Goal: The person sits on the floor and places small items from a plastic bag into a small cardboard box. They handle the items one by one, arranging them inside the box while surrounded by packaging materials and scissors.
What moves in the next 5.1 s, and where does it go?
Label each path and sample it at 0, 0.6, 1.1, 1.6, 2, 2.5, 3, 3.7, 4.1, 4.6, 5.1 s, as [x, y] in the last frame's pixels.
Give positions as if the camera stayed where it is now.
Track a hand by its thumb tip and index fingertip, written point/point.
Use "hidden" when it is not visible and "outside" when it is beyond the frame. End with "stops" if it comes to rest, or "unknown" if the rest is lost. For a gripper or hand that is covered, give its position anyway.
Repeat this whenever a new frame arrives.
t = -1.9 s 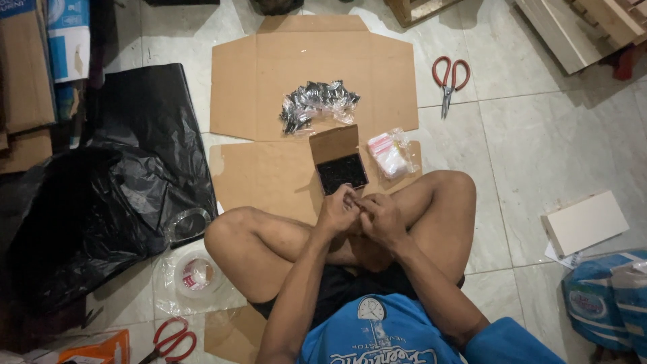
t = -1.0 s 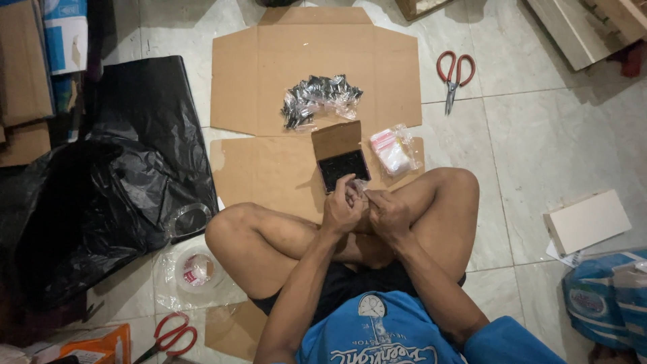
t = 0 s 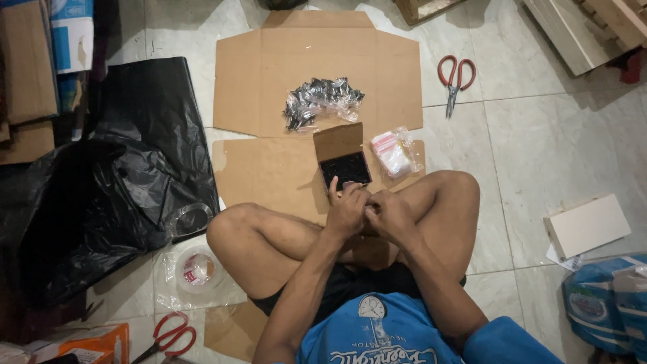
small clear zip bag: [366, 201] [307, 182] [309, 178] [310, 179] [311, 178] [312, 178] [313, 180] [326, 189] [330, 194] [334, 194] [318, 193]
pinch of black screws: hidden hidden hidden hidden hidden hidden [368, 173] [358, 180] [338, 191] hidden hidden
left hand: [364, 208]/[369, 201] [323, 176]/[313, 177] [321, 170]/[315, 170] [324, 173]/[317, 173] [324, 172]/[317, 172] [326, 172]/[319, 171] [328, 175]/[321, 174] [341, 183]/[331, 183] [343, 185]/[334, 187] [350, 187]/[336, 188] [333, 181]/[322, 189]
right hand: [364, 210]/[364, 203] [337, 186]/[340, 168] [354, 176]/[353, 169] [345, 186]/[346, 171] [355, 182]/[354, 171] [359, 179]/[366, 174] [370, 176]/[369, 172] [370, 179]/[371, 171] [347, 191]/[347, 182] [338, 193]/[330, 187] [358, 182]/[357, 176]

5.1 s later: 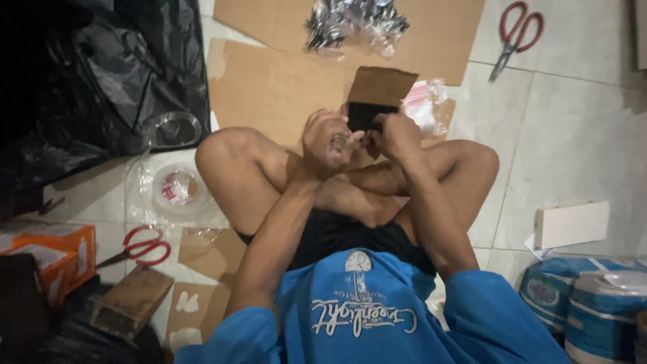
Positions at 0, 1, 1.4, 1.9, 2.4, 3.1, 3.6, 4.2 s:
small clear zip bag: [341, 142] [338, 134] [326, 125] [332, 122] [346, 132] [352, 138] [339, 129] [337, 125]
left hand: [362, 131]/[346, 137] [359, 126]/[345, 129] [341, 109]/[332, 109] [349, 111]/[338, 108] [368, 128]/[356, 120] [369, 139]/[360, 123] [360, 123]/[348, 112] [356, 117]/[344, 107]
right hand: [376, 133]/[376, 125] [392, 114]/[385, 118] [384, 149]/[380, 137] [384, 126]/[383, 122] [394, 121]/[395, 113] [372, 141]/[365, 137] [394, 102]/[391, 98] [373, 134]/[375, 121]

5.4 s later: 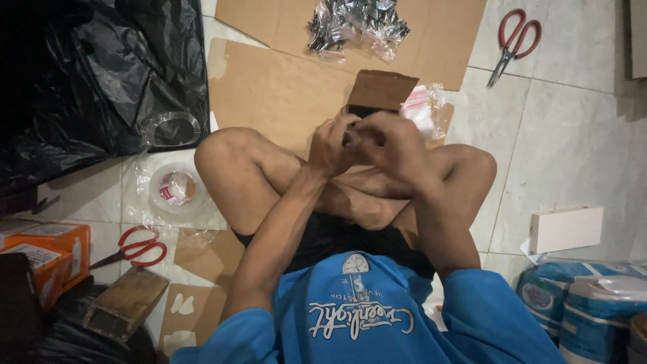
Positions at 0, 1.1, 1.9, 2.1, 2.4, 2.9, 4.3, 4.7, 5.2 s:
left hand: [359, 131]/[361, 121] [361, 127]/[351, 116] [361, 128]/[350, 116] [363, 129]/[353, 116] [367, 136]/[359, 123] [364, 132]/[357, 117] [365, 139]/[359, 122] [366, 136]/[361, 121] [363, 149]/[359, 124]
right hand: [365, 141]/[358, 129] [375, 141]/[374, 134] [367, 127]/[368, 125] [382, 119]/[384, 110] [364, 143]/[361, 136] [379, 104]/[385, 102] [364, 142]/[367, 130] [371, 137]/[369, 126] [356, 156]/[348, 142]

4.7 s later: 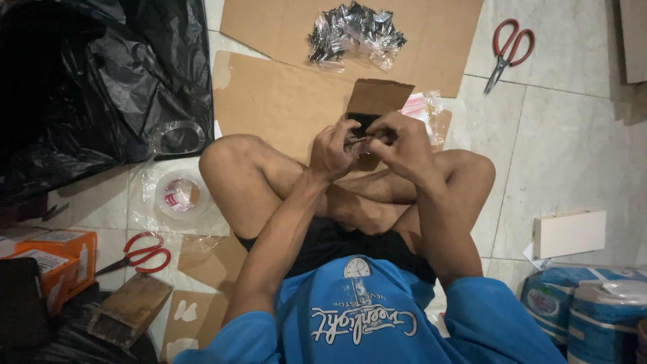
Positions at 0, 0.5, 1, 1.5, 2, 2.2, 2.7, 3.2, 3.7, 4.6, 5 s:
small clear zip bag: [354, 144] [355, 148] [367, 148] [369, 151] [361, 151] [357, 148] [349, 133] [346, 133] [350, 133] [363, 138] [370, 148]
left hand: [365, 139]/[360, 125] [363, 153]/[358, 128] [371, 161]/[373, 134] [362, 148]/[360, 136] [366, 149]/[366, 140] [362, 143]/[362, 135] [349, 129]/[347, 124] [343, 128]/[340, 124] [348, 128]/[343, 123] [360, 133]/[358, 127] [369, 144]/[369, 140]
right hand: [370, 140]/[368, 130] [356, 160]/[348, 146] [380, 145]/[376, 142] [379, 145]/[375, 142] [372, 148]/[373, 147] [370, 148]/[372, 146] [363, 150]/[367, 153] [374, 142]/[378, 144] [374, 145]/[379, 143] [375, 138]/[378, 133] [376, 146]/[379, 148]

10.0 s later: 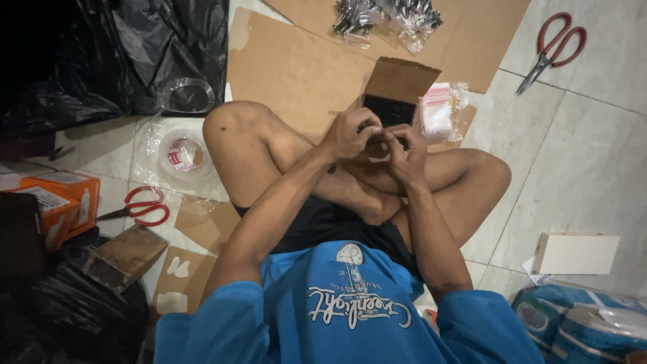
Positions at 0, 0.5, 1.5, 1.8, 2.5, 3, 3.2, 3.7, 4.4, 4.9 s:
small clear zip bag: [379, 141] [380, 137] [380, 137] [380, 138] [380, 136] [381, 136] [383, 138] [444, 127] [529, 73] [500, 83]
left hand: [381, 125]/[382, 125] [379, 125]/[380, 124] [380, 124]/[381, 125] [380, 125]/[381, 124] [380, 127]/[382, 128] [379, 124]/[381, 124] [383, 132]/[381, 129] [381, 124]/[382, 109] [364, 142]/[369, 135] [365, 135]/[370, 128]
right hand: [386, 131]/[386, 138] [391, 132]/[393, 125] [386, 131]/[388, 135] [386, 131]/[387, 135] [386, 131]/[386, 128] [392, 130]/[390, 134] [393, 133]/[390, 137] [440, 120]/[439, 121] [539, 88]/[532, 77] [461, 112]/[461, 109]

